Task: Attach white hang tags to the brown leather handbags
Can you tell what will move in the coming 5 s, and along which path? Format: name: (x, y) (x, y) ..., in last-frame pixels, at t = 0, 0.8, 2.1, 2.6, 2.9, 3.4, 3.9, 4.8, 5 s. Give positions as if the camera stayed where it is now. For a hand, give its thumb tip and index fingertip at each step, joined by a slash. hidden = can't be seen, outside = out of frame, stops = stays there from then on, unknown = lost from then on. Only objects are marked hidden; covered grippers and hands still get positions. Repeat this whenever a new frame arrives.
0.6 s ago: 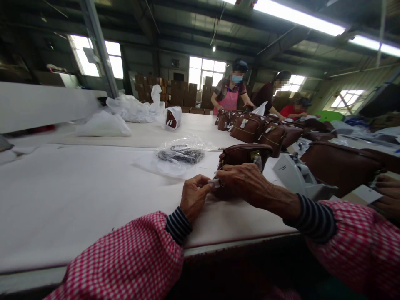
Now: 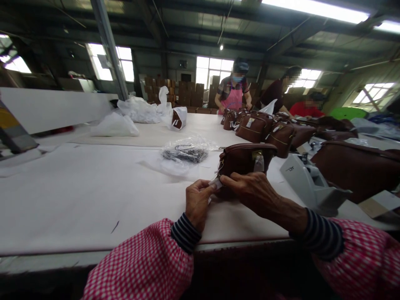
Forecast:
left hand: (220, 185)/(216, 186) (219, 183)/(214, 184) (224, 183)/(218, 185) (222, 186)/(219, 185) (219, 188)/(219, 185) (221, 187)/(219, 184) (222, 185)/(219, 182) (216, 177)/(216, 184) (217, 179)/(216, 185)
right hand: (234, 185)/(226, 183) (223, 178)/(224, 181) (222, 182)/(224, 184) (224, 183)/(223, 186) (224, 182)/(224, 185) (226, 183)/(224, 186) (225, 182)/(223, 185) (227, 183)/(224, 190) (228, 185)/(226, 191)

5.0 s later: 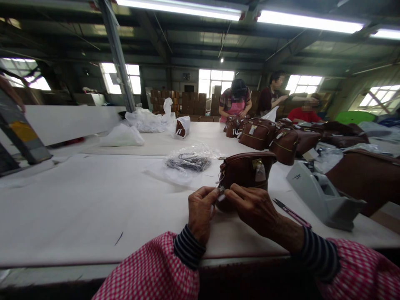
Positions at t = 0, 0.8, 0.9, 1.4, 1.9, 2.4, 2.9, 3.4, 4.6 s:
left hand: (220, 189)/(220, 194) (224, 191)/(225, 193) (229, 197)/(227, 193) (224, 196)/(226, 195) (221, 194)/(222, 193) stops
right hand: (232, 195)/(231, 201) (230, 190)/(227, 191) (231, 193)/(225, 192) (232, 192)/(228, 195) (231, 190)/(229, 194) (233, 193)/(230, 197) stops

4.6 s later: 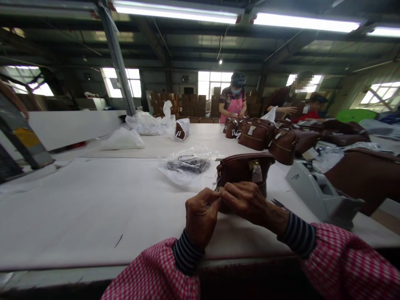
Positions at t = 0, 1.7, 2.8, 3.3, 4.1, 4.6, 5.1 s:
piece of clear tape: hidden hidden hidden (366, 207) (250, 205) (220, 194) hidden
right hand: (224, 195)/(226, 199) (273, 214)/(263, 209) unknown

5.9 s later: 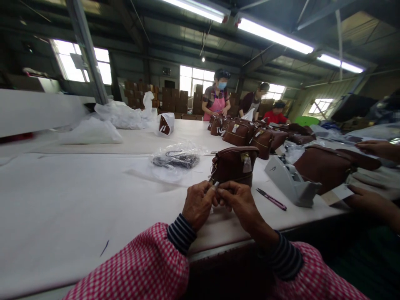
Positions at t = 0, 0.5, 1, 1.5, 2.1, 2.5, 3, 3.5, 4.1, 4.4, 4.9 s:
left hand: (216, 186)/(217, 200) (214, 185)/(216, 198) (214, 188)/(215, 196) (216, 185)/(215, 195) (211, 190)/(212, 196) (218, 187)/(216, 199) (217, 189)/(216, 197) (218, 190)/(217, 197) (209, 176)/(208, 186) (195, 165)/(201, 179) (194, 166)/(204, 182)
right hand: (216, 189)/(218, 192) (215, 186)/(215, 192) (220, 190)/(216, 191) (225, 188)/(231, 201) (216, 181)/(218, 192) (217, 183)/(216, 192) (221, 187)/(219, 196) (217, 184)/(218, 197) (222, 190)/(222, 195) (212, 198)/(211, 201) (195, 195)/(196, 204)

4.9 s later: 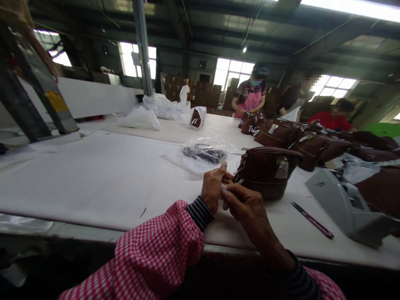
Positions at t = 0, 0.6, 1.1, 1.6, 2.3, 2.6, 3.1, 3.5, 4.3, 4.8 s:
small white paper tag: (224, 187) (226, 190) (234, 188) (238, 188) (250, 192) (254, 195) (254, 198) (253, 206) (236, 181) (228, 176)
left hand: (225, 160)/(232, 179) (234, 170)/(233, 182) (239, 168)/(233, 183) (248, 174)/(238, 189) (257, 196)/(248, 192) (258, 202)/(245, 196) (256, 204)/(249, 198) (259, 215)/(250, 206) (239, 182)/(234, 184) (230, 180)/(228, 180)
right hand: (223, 190)/(221, 199) (224, 191)/(227, 201) (240, 186)/(238, 194) (242, 190)/(241, 197) (253, 192)/(253, 197) (253, 197)/(254, 200) (350, 278)/(342, 285) (326, 264)/(317, 269) (254, 180)/(252, 183) (240, 172)/(242, 176)

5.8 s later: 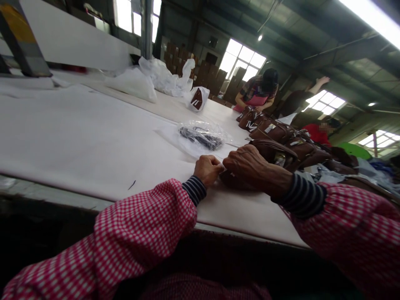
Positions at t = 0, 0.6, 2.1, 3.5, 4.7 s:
small white paper tag: (222, 166) (228, 168) (235, 169) (235, 165) (238, 166)
left hand: (224, 168)/(221, 170) (230, 171)/(229, 173) (244, 168)/(239, 170) (235, 166)/(235, 168) (242, 167)/(239, 168)
right hand: (230, 167)/(233, 172) (238, 169)/(237, 171) (240, 168)/(239, 170) (242, 172)/(243, 180) (242, 170)/(243, 177)

